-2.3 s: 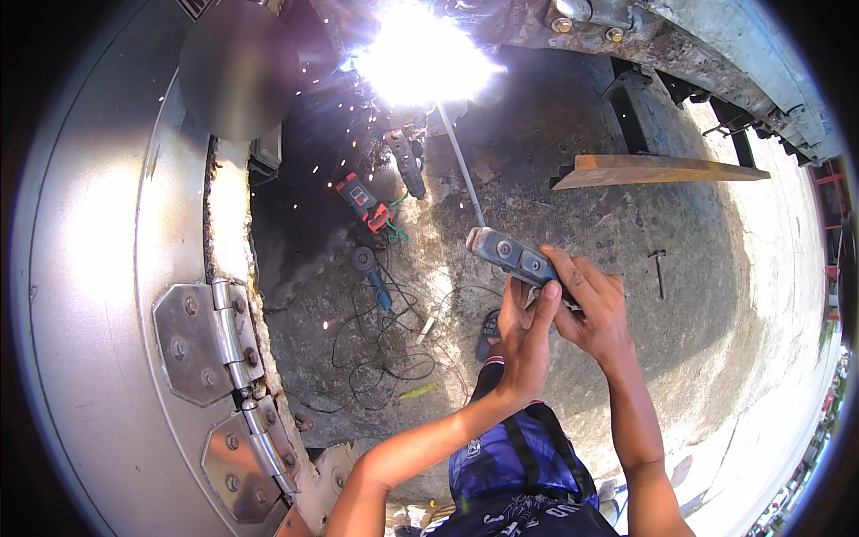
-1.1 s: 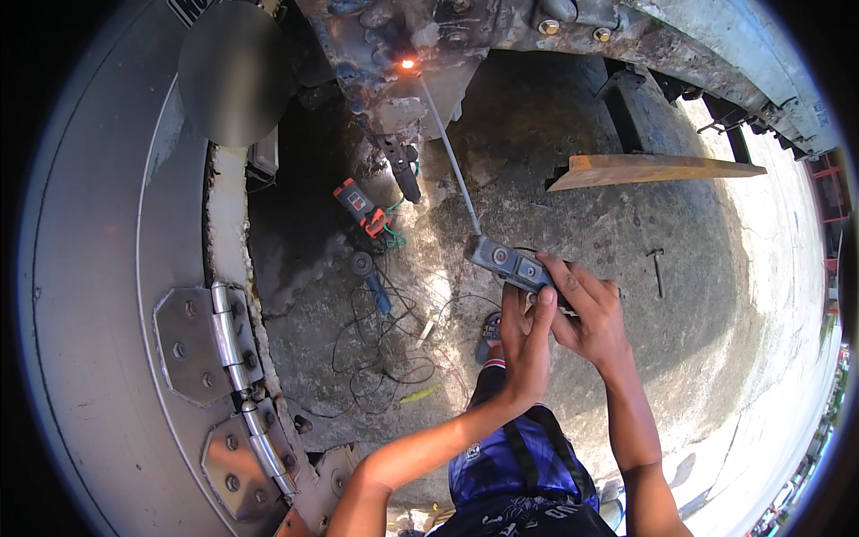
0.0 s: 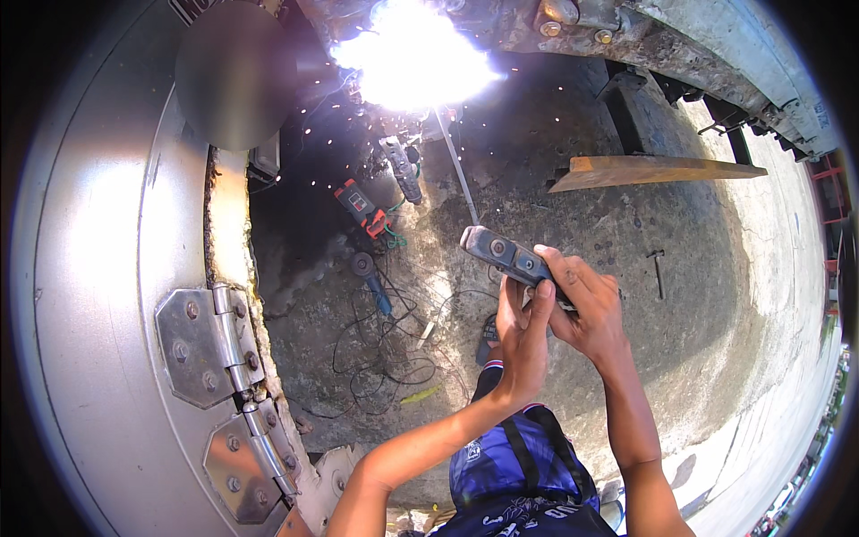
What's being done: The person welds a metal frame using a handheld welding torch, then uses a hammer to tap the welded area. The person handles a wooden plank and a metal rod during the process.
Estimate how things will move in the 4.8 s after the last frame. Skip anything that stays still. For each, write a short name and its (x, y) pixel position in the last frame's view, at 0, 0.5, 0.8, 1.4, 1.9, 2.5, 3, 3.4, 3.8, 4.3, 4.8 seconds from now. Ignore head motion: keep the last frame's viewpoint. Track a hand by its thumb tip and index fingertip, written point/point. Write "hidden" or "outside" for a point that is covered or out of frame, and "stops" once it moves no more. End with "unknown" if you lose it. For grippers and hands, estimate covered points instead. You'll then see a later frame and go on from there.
grey-black welding electrode holder with rod: (514, 259) (514, 257) (490, 301) (516, 282) (508, 280) (497, 267) (496, 263) (495, 262) (497, 260) (498, 274) (503, 258)
left hand: (543, 285)/(535, 263) (543, 282)/(533, 260) (519, 314)/(513, 294) (537, 307)/(514, 278) (501, 302)/(500, 272) (491, 288)/(496, 260) (493, 284)/(498, 256) (497, 284)/(500, 258) (493, 284)/(501, 259) (520, 294)/(501, 265) (526, 283)/(510, 254)
right hand: (542, 297)/(544, 246) (541, 295)/(543, 242) (535, 324)/(521, 282) (533, 318)/(537, 274) (509, 311)/(519, 267) (506, 300)/(514, 257) (508, 295)/(515, 251) (506, 293)/(515, 247) (506, 295)/(516, 247) (517, 301)/(519, 265) (521, 286)/(525, 248)

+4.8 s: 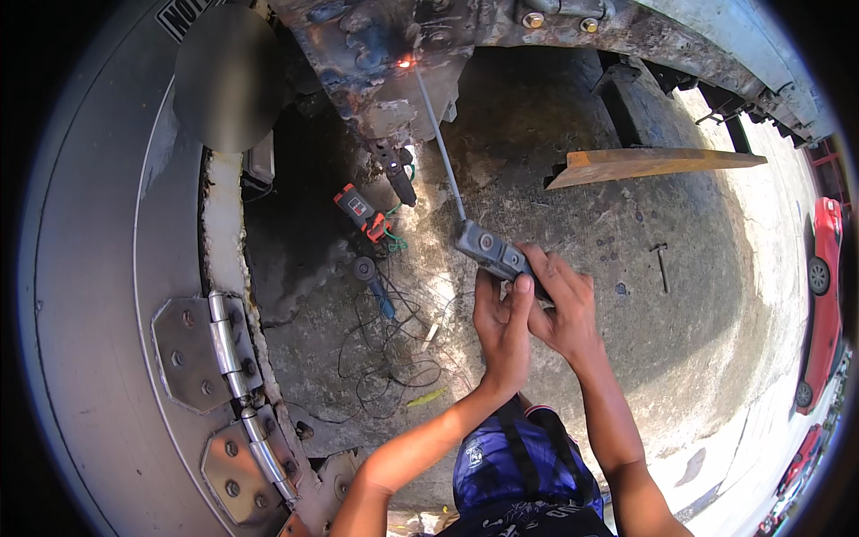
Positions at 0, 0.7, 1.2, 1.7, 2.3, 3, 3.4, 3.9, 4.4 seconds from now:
grey-black welding electrode holder with rod: (501, 256) (497, 252) (496, 250) (489, 276) (504, 250) (501, 247) (500, 245) (509, 267) (497, 251)
left hand: (525, 281)/(508, 253) (519, 275)/(510, 252) (518, 274)/(509, 249) (517, 290)/(493, 264) (527, 276)/(508, 247) (523, 272)/(508, 246) (523, 272)/(506, 244) (527, 289)/(503, 258) (514, 278)/(504, 250)

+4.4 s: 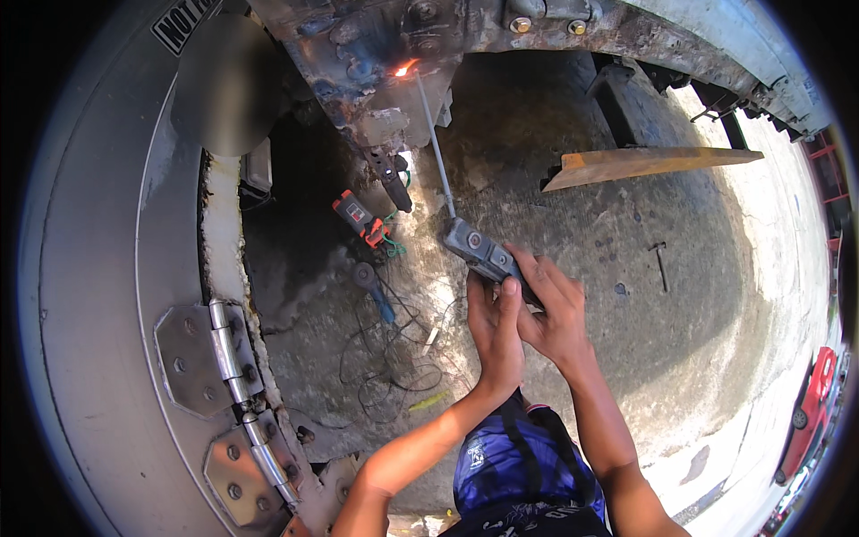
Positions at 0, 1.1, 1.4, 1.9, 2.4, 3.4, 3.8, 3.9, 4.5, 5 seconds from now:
grey-black welding electrode holder with rod: (489, 256) (480, 253) (478, 251) (479, 266) (491, 254) (484, 246) (504, 248) (528, 244) (515, 265) (494, 253)
left hand: (505, 283)/(496, 255) (496, 276)/(494, 250) (497, 274)/(491, 246) (501, 288)/(491, 261) (513, 280)/(498, 251) (502, 270)/(498, 241) (518, 285)/(493, 247) (531, 292)/(493, 250) (499, 298)/(488, 267) (502, 279)/(481, 244)
right hand: (506, 292)/(511, 248) (500, 282)/(504, 239) (500, 282)/(504, 237) (504, 296)/(505, 251) (509, 284)/(514, 242) (505, 277)/(508, 233) (511, 282)/(513, 244) (520, 284)/(514, 251) (520, 303)/(528, 256) (505, 286)/(515, 239)

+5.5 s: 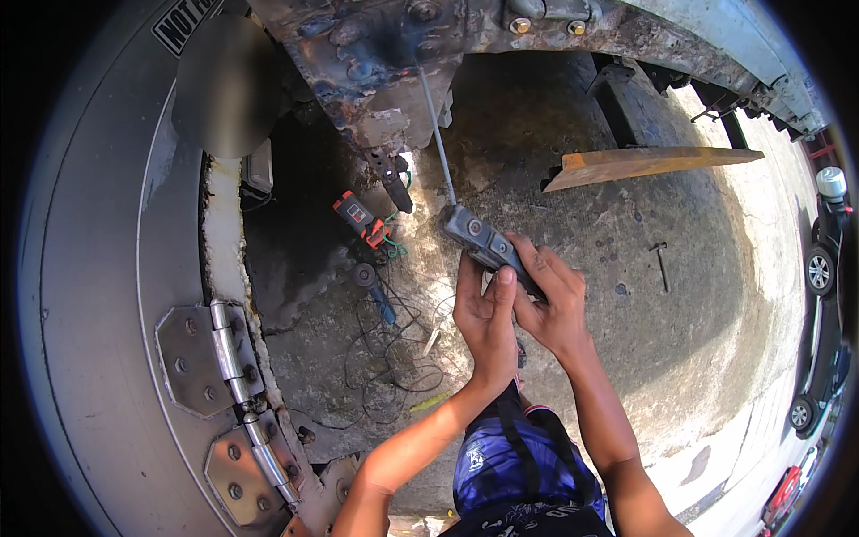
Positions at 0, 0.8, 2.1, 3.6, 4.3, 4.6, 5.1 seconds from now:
grey-black welding electrode holder with rod: (489, 247) (489, 247) (492, 246) (506, 250) (489, 237) stops

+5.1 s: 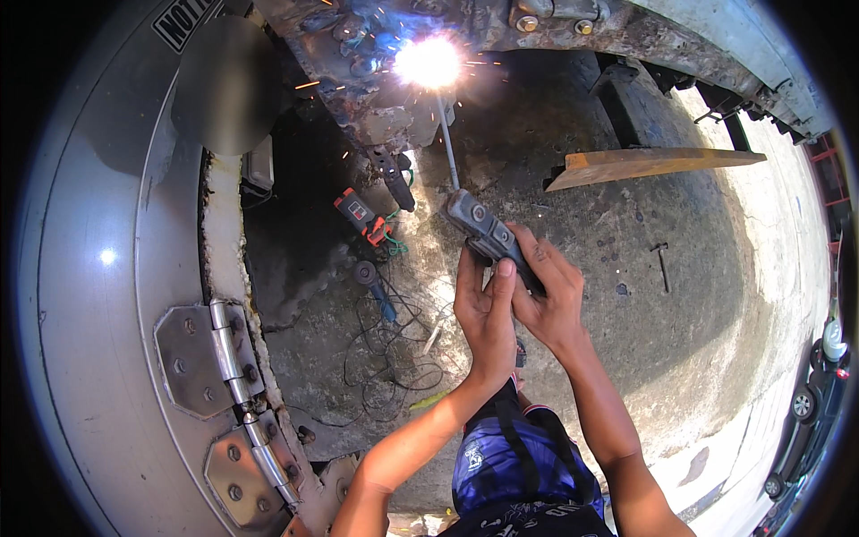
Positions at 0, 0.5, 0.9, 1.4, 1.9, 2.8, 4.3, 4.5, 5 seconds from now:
grey-black welding electrode holder with rod: (491, 236) (491, 234) (509, 245) (495, 235) (494, 231) (493, 229) stops
left hand: (504, 263)/(487, 229) (505, 261)/(488, 230) (515, 273)/(499, 241) (511, 264)/(492, 231) stops
right hand: (500, 269)/(510, 222) (502, 268)/(511, 220) (510, 277)/(524, 237) (502, 269)/(513, 224) (502, 266)/(512, 221) (501, 265)/(511, 217) (502, 262)/(513, 214) stops

